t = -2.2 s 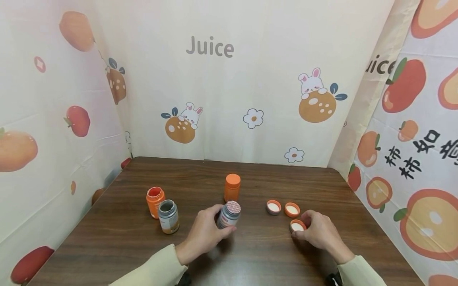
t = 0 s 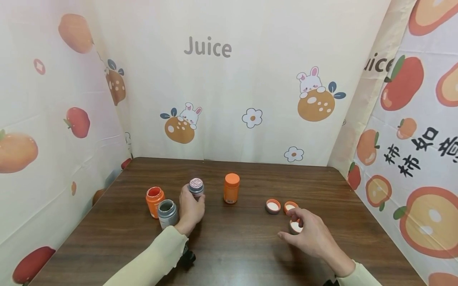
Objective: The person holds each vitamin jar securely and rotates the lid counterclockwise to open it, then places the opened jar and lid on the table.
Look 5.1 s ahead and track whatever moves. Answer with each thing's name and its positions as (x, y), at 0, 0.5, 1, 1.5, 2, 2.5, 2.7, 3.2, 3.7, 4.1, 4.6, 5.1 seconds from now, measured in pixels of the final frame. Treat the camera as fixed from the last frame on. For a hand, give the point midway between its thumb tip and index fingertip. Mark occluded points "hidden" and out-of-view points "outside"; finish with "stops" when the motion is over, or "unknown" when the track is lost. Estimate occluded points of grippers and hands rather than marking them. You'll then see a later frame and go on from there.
left hand: (196, 191) (194, 193) (195, 193) (197, 186) (205, 182) (215, 185) (218, 187) (227, 194) (228, 195) (227, 193) stops
right hand: (283, 227) (283, 228) (282, 227) (283, 227) (283, 226) (283, 224) (281, 223) (278, 221) (274, 219) (272, 219) (270, 218) (267, 219)

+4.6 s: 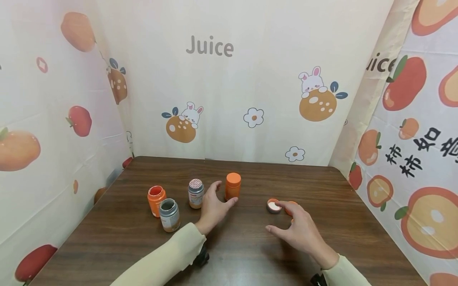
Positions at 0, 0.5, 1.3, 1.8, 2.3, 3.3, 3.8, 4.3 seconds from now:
right hand: (272, 218) (268, 218) (265, 221) stops

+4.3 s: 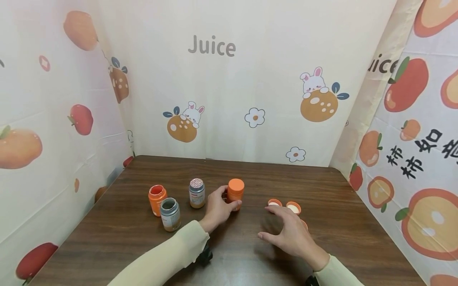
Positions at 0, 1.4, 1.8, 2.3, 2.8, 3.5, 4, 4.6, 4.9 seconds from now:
orange vitamin jar: (235, 196) (239, 208) (237, 210) (237, 214) (238, 219) (239, 222) (240, 224) stops
orange screw lid: (236, 185) (241, 196) (240, 199) (240, 204) (242, 209) (245, 215) (248, 218) stops
left hand: (237, 195) (242, 207) (240, 210) (239, 216) (240, 221) (243, 226) (244, 229) stops

